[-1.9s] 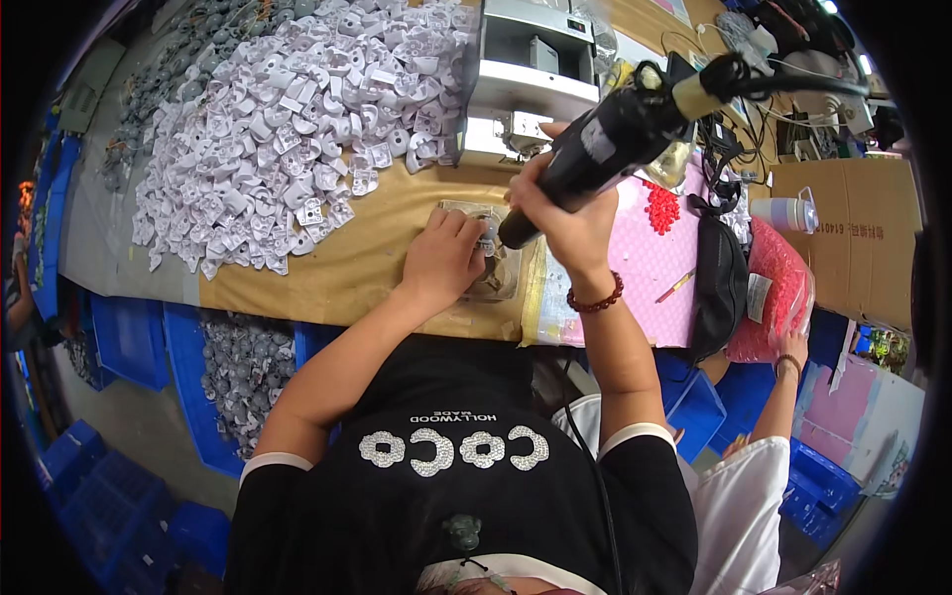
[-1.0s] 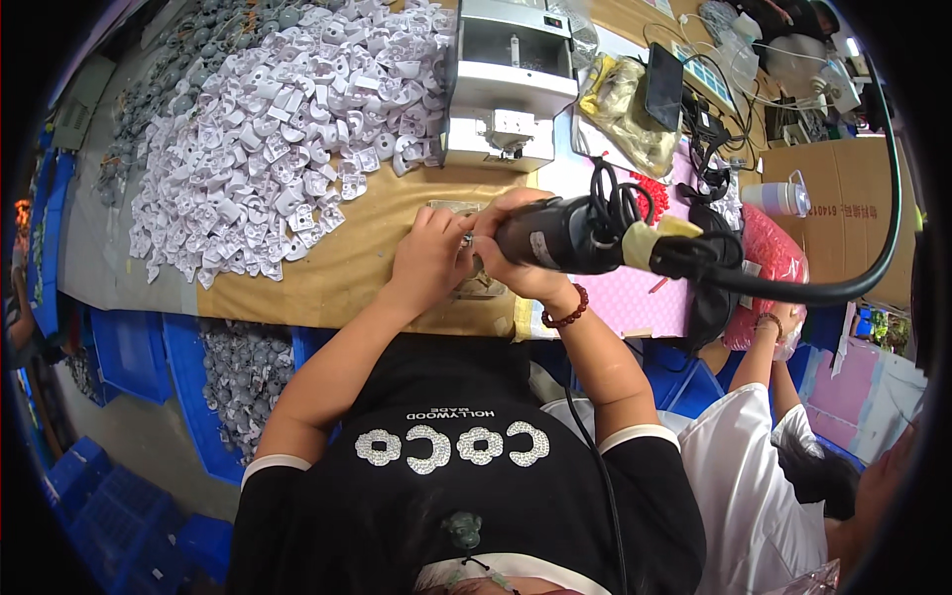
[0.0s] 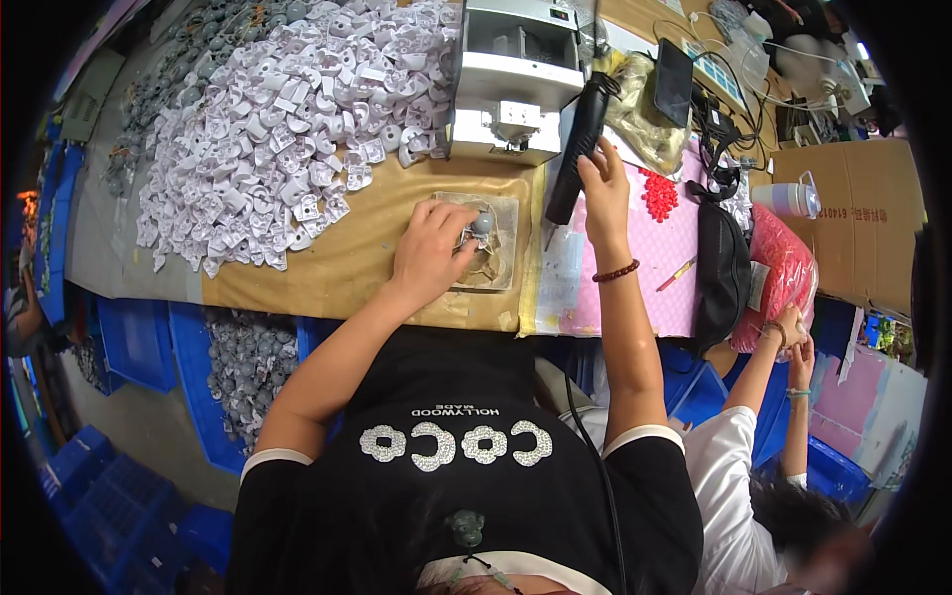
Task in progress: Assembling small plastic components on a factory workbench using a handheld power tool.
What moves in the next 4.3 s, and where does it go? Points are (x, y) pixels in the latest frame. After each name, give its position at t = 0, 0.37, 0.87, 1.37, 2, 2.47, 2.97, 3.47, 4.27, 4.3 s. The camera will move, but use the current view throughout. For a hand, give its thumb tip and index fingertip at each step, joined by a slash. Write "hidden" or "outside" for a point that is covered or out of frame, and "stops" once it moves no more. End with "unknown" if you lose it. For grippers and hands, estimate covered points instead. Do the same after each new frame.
grey round plastic part with string: (480, 226) (481, 230) (443, 263) hidden hidden hidden hidden hidden hidden hidden
white plastic shell: hidden hidden hidden hidden (384, 163) (382, 249) (474, 237) stops
left hand: (471, 244)/(474, 218) (471, 245)/(476, 222) (428, 282)/(435, 258) (289, 353)/(289, 344) (390, 176)/(400, 155) (387, 265)/(384, 252) (471, 250)/(470, 230) (367, 102)/(366, 86) outside outside
right hand: (578, 157)/(588, 141) (488, 217)/(491, 211) (522, 196)/(516, 195) (645, 180)/(640, 172) (601, 202)/(602, 196) (599, 201)/(599, 196) (504, 241)/(506, 234) (484, 253)/(477, 238) (537, 222)/(535, 211) (534, 221)/(531, 210)

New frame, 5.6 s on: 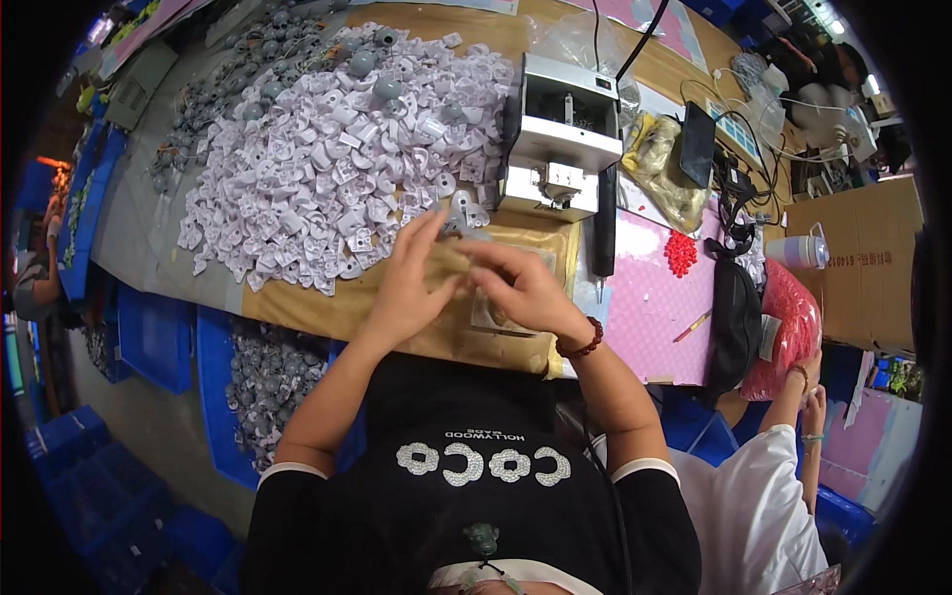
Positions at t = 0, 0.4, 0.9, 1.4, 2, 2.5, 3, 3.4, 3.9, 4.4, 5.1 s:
grey round plastic part with string: (458, 231) (511, 236) (533, 259) (508, 337) (485, 315) (523, 308) (558, 301) (567, 261) (526, 278) (522, 273) (522, 270)
grey round plastic part with string: hidden (434, 251) (415, 233) (350, 195) stops
left hand: (450, 273)/(448, 220) (426, 242)/(436, 218) (418, 219)/(421, 211) (435, 209)/(413, 158) (496, 319)/(492, 300) (490, 302)/(499, 278) (495, 306)/(514, 284) (495, 304)/(514, 284) (497, 305)/(509, 287) (494, 307)/(507, 291) (512, 290)/(520, 266)
right hand: (477, 271)/(459, 247) (571, 267)/(560, 240) (576, 278)/(578, 262) (530, 353)/(525, 342) (526, 296)/(517, 281) (531, 309)/(514, 287) (567, 311)/(568, 293) (557, 273)/(573, 261) (526, 291)/(528, 266) (520, 289)/(528, 265) (593, 207)/(614, 192)

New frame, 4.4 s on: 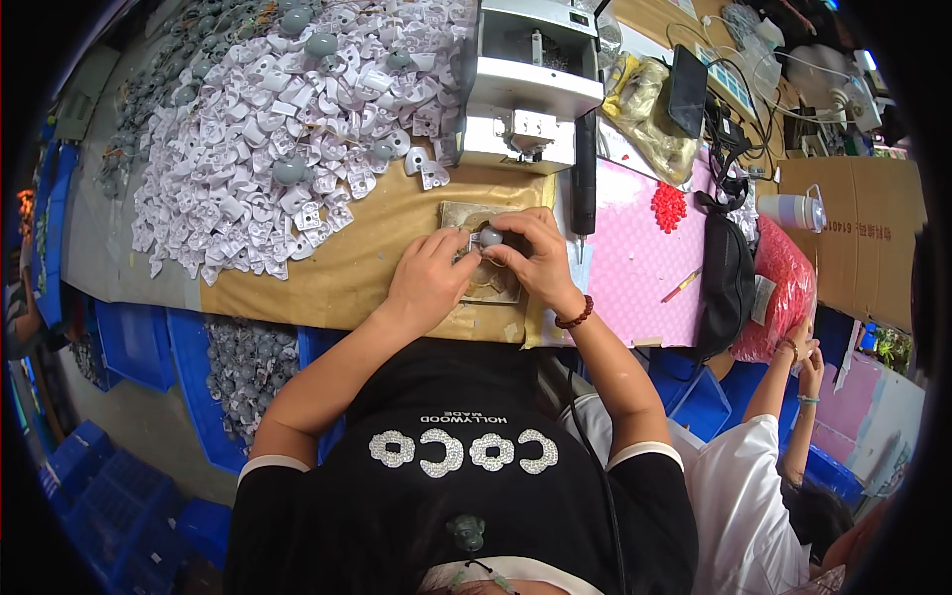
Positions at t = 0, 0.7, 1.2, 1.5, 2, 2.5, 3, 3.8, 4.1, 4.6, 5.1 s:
black electric screwdriver: (585, 174) (586, 173) (691, 132) (591, 63) (590, 196) (589, 293) (583, 283) (584, 161) stops
grey round plastic part with string: (489, 237) (490, 233) (489, 233) (487, 230) (491, 231) (491, 232) (490, 235) (486, 240) (492, 239) (282, 383) hidden
left hand: (461, 276)/(474, 257) (480, 256)/(487, 229) (482, 256)/(484, 231) (482, 256)/(483, 229) (479, 256)/(482, 231) (478, 257)/(481, 234) (479, 261)/(482, 235) (478, 258)/(483, 235) (476, 255)/(482, 233) (286, 378)/(292, 367) (423, 194)/(427, 173)
right hand: (489, 254)/(496, 227) (570, 158)/(593, 140) (582, 113)/(631, 72) (522, 85)/(551, 42) (510, 209)/(545, 143) (506, 265)/(543, 235) (498, 264)/(530, 235) (499, 234)/(503, 223) (506, 199)/(503, 200) (631, 207)/(632, 202) (651, 207)/(648, 202)

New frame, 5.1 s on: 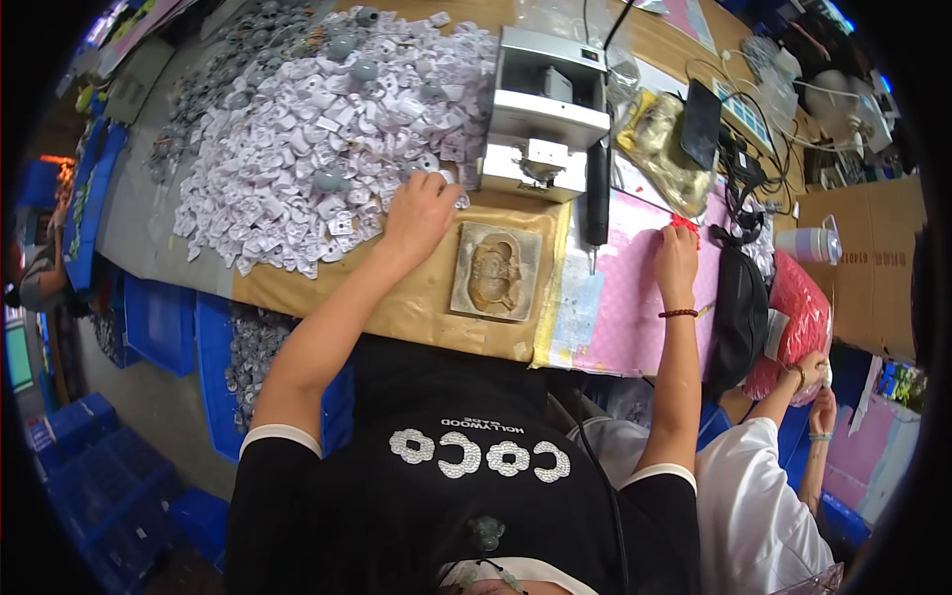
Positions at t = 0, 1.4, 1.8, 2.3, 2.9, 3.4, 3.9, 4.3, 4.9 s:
grey round plastic part with string: (329, 180) (340, 177) (447, 246) (456, 291) (469, 291) (550, 294) (529, 248) (507, 254) (504, 253)
white plastic shell: (458, 198) (491, 266) (477, 269) (477, 269) (477, 248) (486, 254) (481, 256) (474, 253) (504, 254)
left hand: (450, 214)/(455, 194) (351, 187)/(335, 157) (448, 267)/(454, 215) (463, 301)/(463, 276) (472, 299)/(479, 276) (474, 292)/(499, 266) (474, 294)/(497, 269) (477, 291)/(493, 273) (493, 280)/(501, 252)
right hand: (668, 241)/(665, 237) (507, 276)/(507, 250) (492, 261)/(486, 221) (508, 285)/(503, 275) (512, 297)/(502, 272) (561, 301)/(561, 278) (533, 260)/(539, 233) (510, 269)/(508, 242) (585, 204)/(596, 183)

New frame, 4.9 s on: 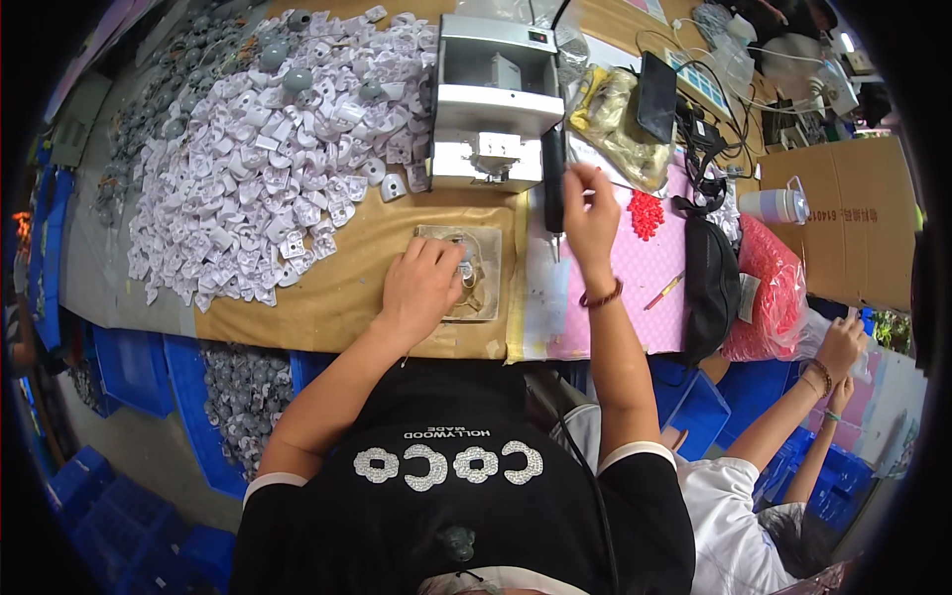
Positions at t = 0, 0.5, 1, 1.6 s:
black electric screwdriver: (553, 178) (652, 173) (559, 70) (547, 207)
right hand: (542, 191)/(551, 168) (590, 159)/(649, 130) (489, 97)/(521, 54) (469, 233)/(496, 165)

